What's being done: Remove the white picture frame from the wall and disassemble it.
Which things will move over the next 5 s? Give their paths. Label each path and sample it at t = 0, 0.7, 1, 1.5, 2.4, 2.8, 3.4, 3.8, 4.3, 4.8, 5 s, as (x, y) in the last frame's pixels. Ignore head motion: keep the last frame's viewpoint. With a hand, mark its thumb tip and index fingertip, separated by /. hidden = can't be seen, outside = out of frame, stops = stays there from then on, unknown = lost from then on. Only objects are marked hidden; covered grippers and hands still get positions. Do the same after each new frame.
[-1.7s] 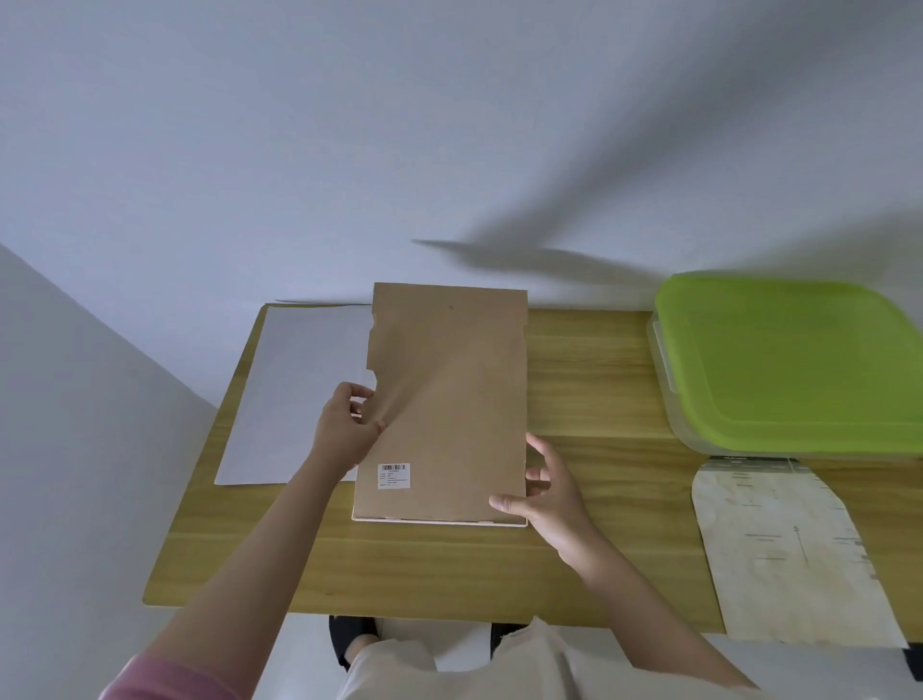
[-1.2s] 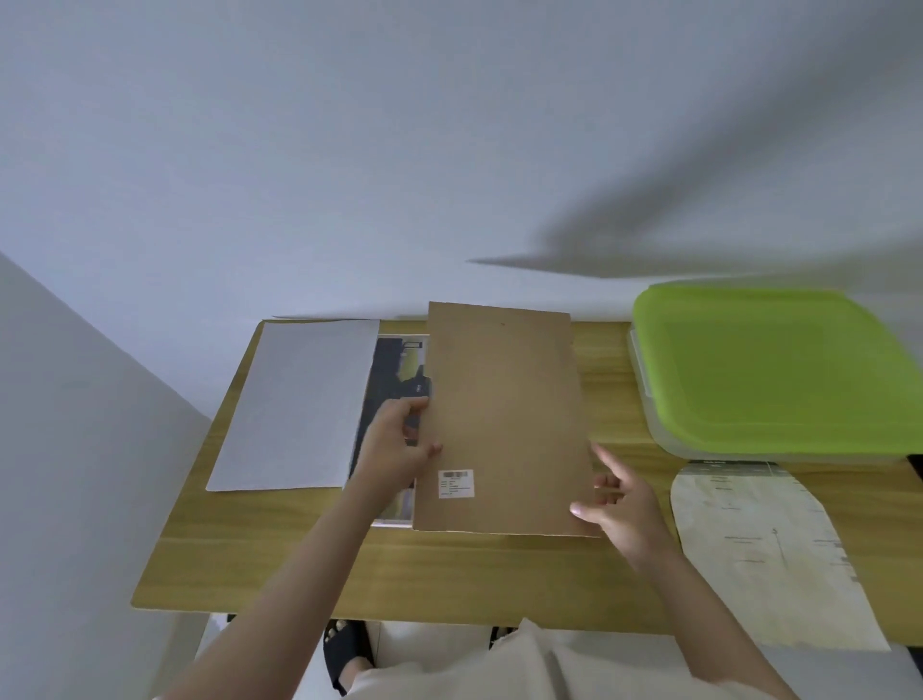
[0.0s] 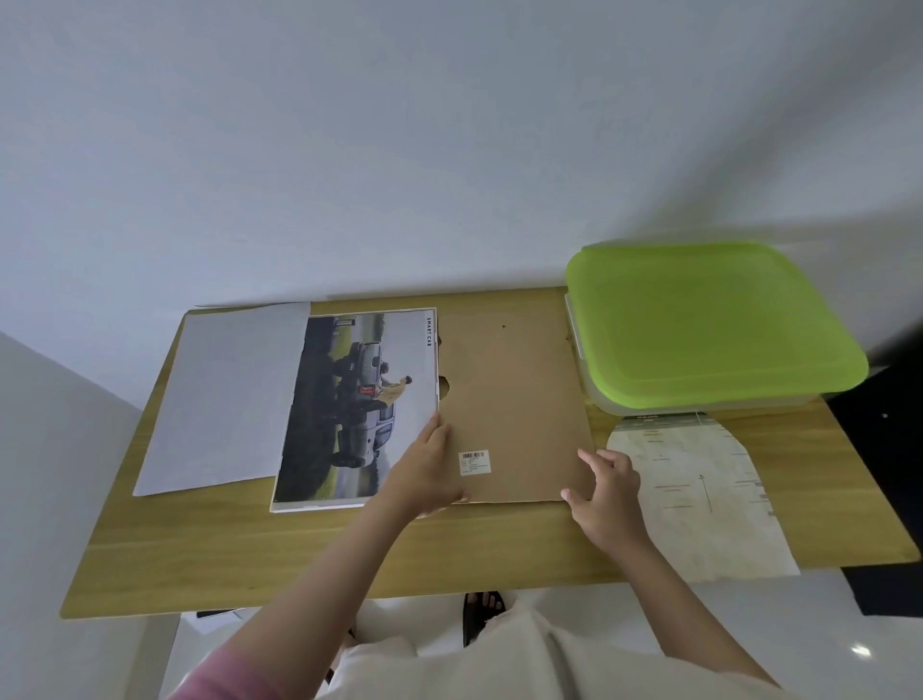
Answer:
large car poster with man: (361, 406) (361, 406) (361, 406) (322, 379) (331, 389) (339, 369) (510, 385) (649, 458) (745, 546) (720, 499) (713, 493)
left hand: (472, 493)/(446, 417) (466, 481)/(445, 422) (396, 472)/(367, 423) (330, 489)/(286, 432) (329, 487)/(287, 433) (323, 473)/(284, 428) (386, 427)/(399, 377) (506, 429)/(518, 404) (621, 475)/(618, 447) (638, 480)/(620, 421) (638, 481)/(617, 422)
right hand: (566, 490)/(581, 450) (563, 478)/(571, 443) (486, 431)/(491, 400) (397, 358)/(421, 320) (416, 398)/(428, 361) (420, 376)/(428, 341) (620, 339)/(674, 319) (795, 465)/(841, 459) (891, 582)/outside (828, 535)/(899, 547) (821, 529)/(888, 539)

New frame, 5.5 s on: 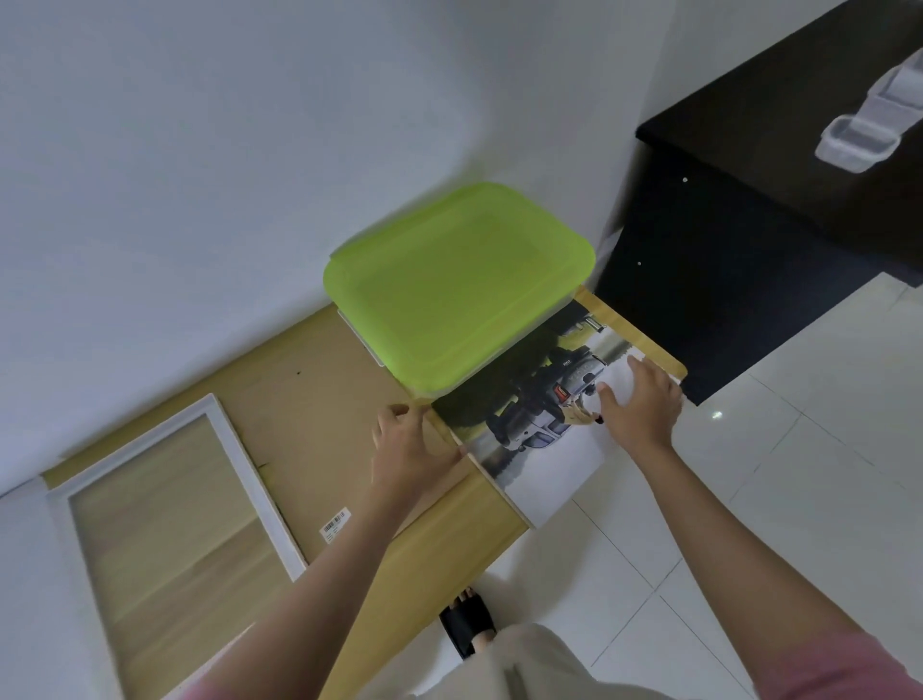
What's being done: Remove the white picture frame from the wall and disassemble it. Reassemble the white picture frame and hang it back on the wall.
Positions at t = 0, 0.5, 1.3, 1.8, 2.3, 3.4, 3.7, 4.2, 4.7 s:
large car poster with man: (552, 407) (573, 390) stops
white Document Frame A4 sheet: (43, 599) (43, 599) (56, 619) (23, 638) outside (168, 551) (161, 555) (103, 581) (75, 597)
left hand: (465, 441)/(426, 399) (245, 568)/(207, 539) outside outside outside (129, 666)/(109, 642) (102, 696)/(106, 646) (94, 677)/(66, 645) (297, 580)/(281, 562)
right hand: (602, 385)/(631, 361) (349, 469)/(367, 437) outside/(20, 561) (5, 608)/(24, 556) outside (232, 480)/(233, 437) (227, 480)/(229, 440) (213, 490)/(218, 446) (400, 479)/(415, 436)

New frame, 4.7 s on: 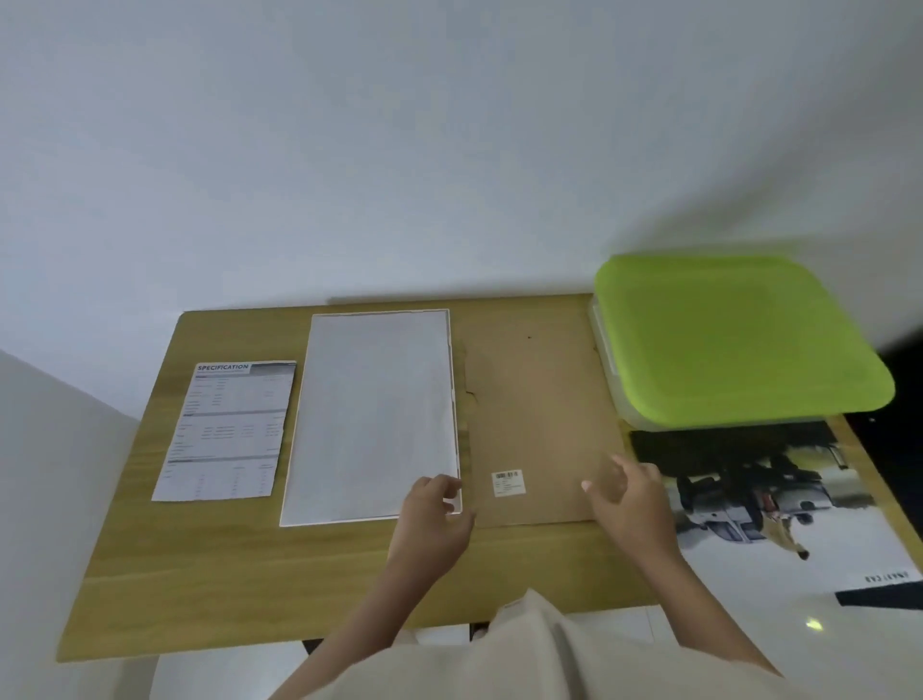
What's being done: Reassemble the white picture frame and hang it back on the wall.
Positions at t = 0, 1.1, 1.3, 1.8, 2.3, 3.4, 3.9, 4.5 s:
large brown backing board: (539, 414) (501, 394) (446, 393) (381, 411) (381, 412) (385, 413) (386, 413) (399, 397)
large white picture frame: (375, 413) (375, 413) (375, 413) (375, 413) (375, 413) (368, 410) (371, 410) (384, 392)
left hand: (473, 505)/(462, 481) (431, 493)/(418, 450) (370, 497)/(357, 452) (292, 516)/(283, 475) (287, 516)/(286, 480) (297, 503)/(301, 470) (300, 501)/(308, 457) (314, 464)/(312, 417)
right hand: (584, 481)/(610, 453) (558, 491)/(588, 443) (498, 488)/(531, 433) (421, 499)/(454, 439) (419, 505)/(447, 448) (439, 499)/(448, 448) (428, 477)/(448, 434) (421, 396)/(461, 368)

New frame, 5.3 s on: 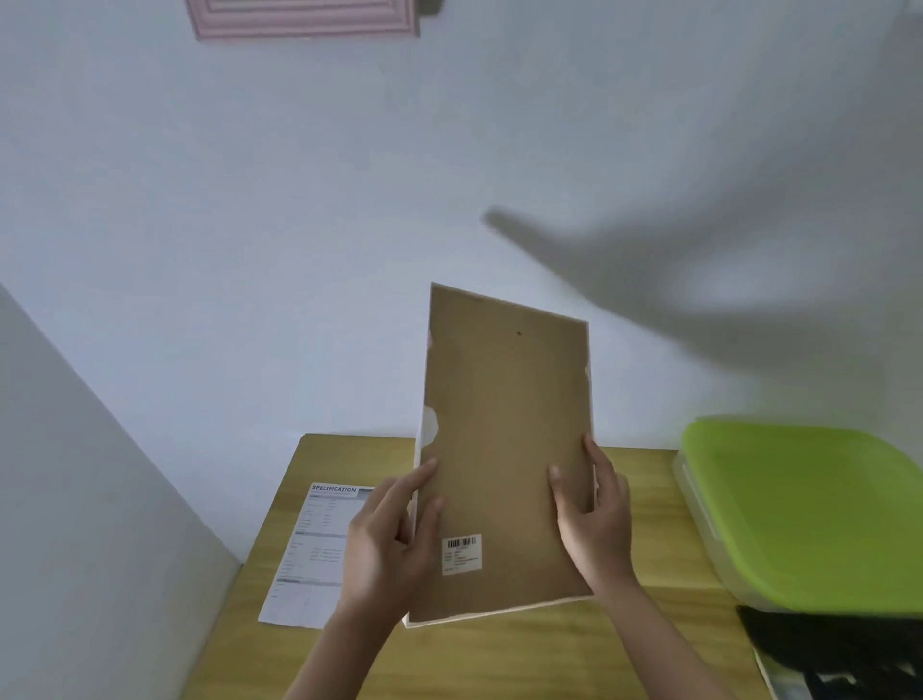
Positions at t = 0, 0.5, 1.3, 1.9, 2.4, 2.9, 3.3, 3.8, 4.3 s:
large white picture frame: (505, 455) (544, 423) (615, 447) (683, 134) (664, 43) (651, 65) (643, 55) stops
white Document Frame A4 sheet: hidden hidden (604, 442) (683, 133) (668, 38) (652, 64) (640, 57) stops
left hand: (436, 496)/(436, 458) (516, 525)/(514, 491) (508, 472)/(502, 442) (532, 228)/(538, 150) (532, 129)/(532, 40) (536, 146)/(531, 77) (524, 164)/(532, 79) (541, 166)/(527, 75) (830, 36)/outside
right hand: (550, 469)/(582, 435) (523, 450)/(573, 373) (700, 436)/(709, 386) (839, 112)/(895, 43) outside (785, 35)/outside (747, 110)/(764, 69) (738, 132)/(762, 91) outside

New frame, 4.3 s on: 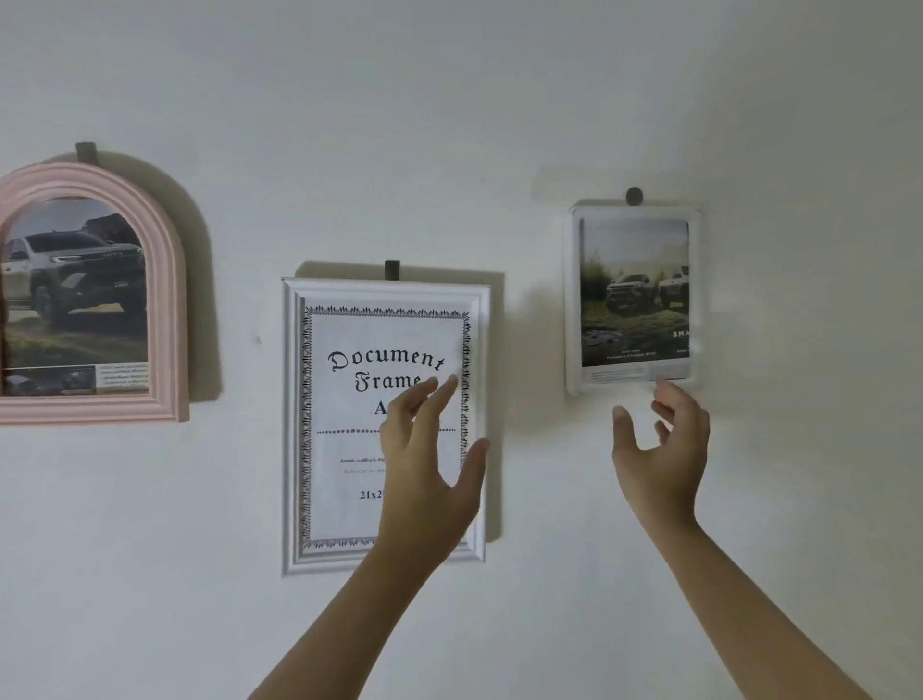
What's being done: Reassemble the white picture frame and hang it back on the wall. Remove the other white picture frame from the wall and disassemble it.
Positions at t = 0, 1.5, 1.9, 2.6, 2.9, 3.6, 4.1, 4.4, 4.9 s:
small white rounded picture frame: (635, 297) (546, 555) outside outside outside outside outside outside outside
small truck print with specification table on reverse: (635, 299) (546, 556) outside hidden hidden hidden hidden hidden hidden
left hand: (483, 440)/(458, 377) outside/(453, 544) outside outside outside outside outside outside outside
right hand: (614, 413)/(652, 383) (608, 565)/(634, 505) outside outside outside outside outside outside outside

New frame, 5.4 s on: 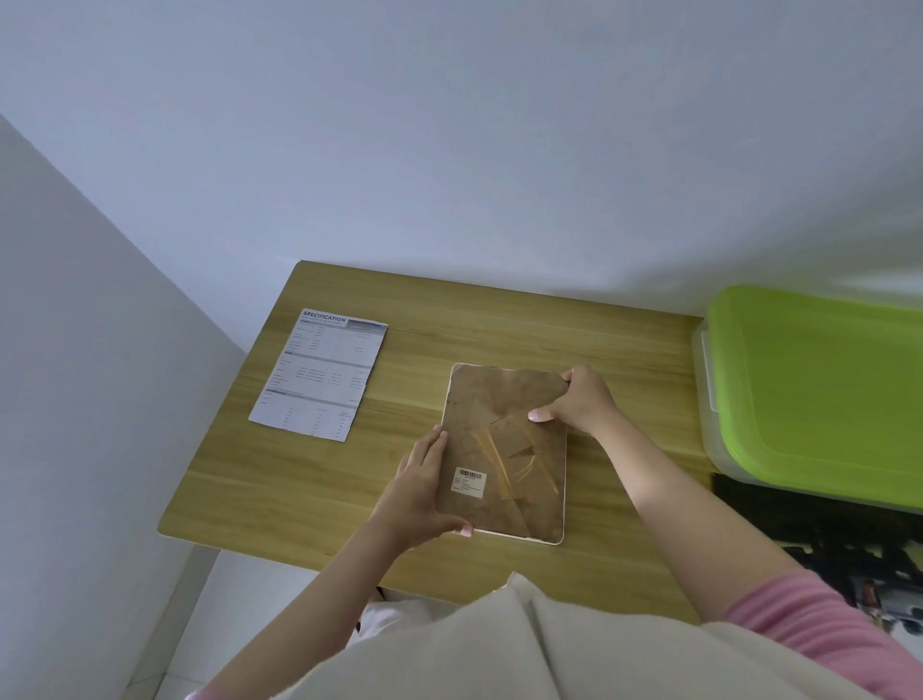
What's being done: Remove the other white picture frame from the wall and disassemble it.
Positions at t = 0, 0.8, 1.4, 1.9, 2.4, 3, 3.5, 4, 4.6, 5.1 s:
small white rounded picture frame: (505, 453) (500, 532) (481, 508) (442, 419) stops
small truck print with specification table on reverse: hidden hidden hidden (447, 417) (447, 417) (447, 417) (447, 417) (442, 417) (442, 407) (536, 438)
small taped brown backing board: (505, 452) (505, 450) (462, 421) (562, 395) (631, 419) (614, 404) stops
left hand: (479, 533)/(440, 427) (478, 534)/(447, 427) (432, 499)/(402, 397) (520, 467)/(492, 370) (579, 486)/(561, 435) (557, 457)/(538, 413) (421, 462)/(392, 420) (402, 468)/(379, 425) (403, 451)/(395, 414) (478, 440)/(492, 399)
right hand: (528, 418)/(554, 403) (553, 473)/(569, 442) (493, 466)/(514, 428) (591, 442)/(609, 404) (653, 466)/(668, 435) (635, 452)/(643, 425) (500, 396)/(510, 368) (472, 402)/(504, 362) (492, 377)/(505, 350) (606, 425)/(623, 395)

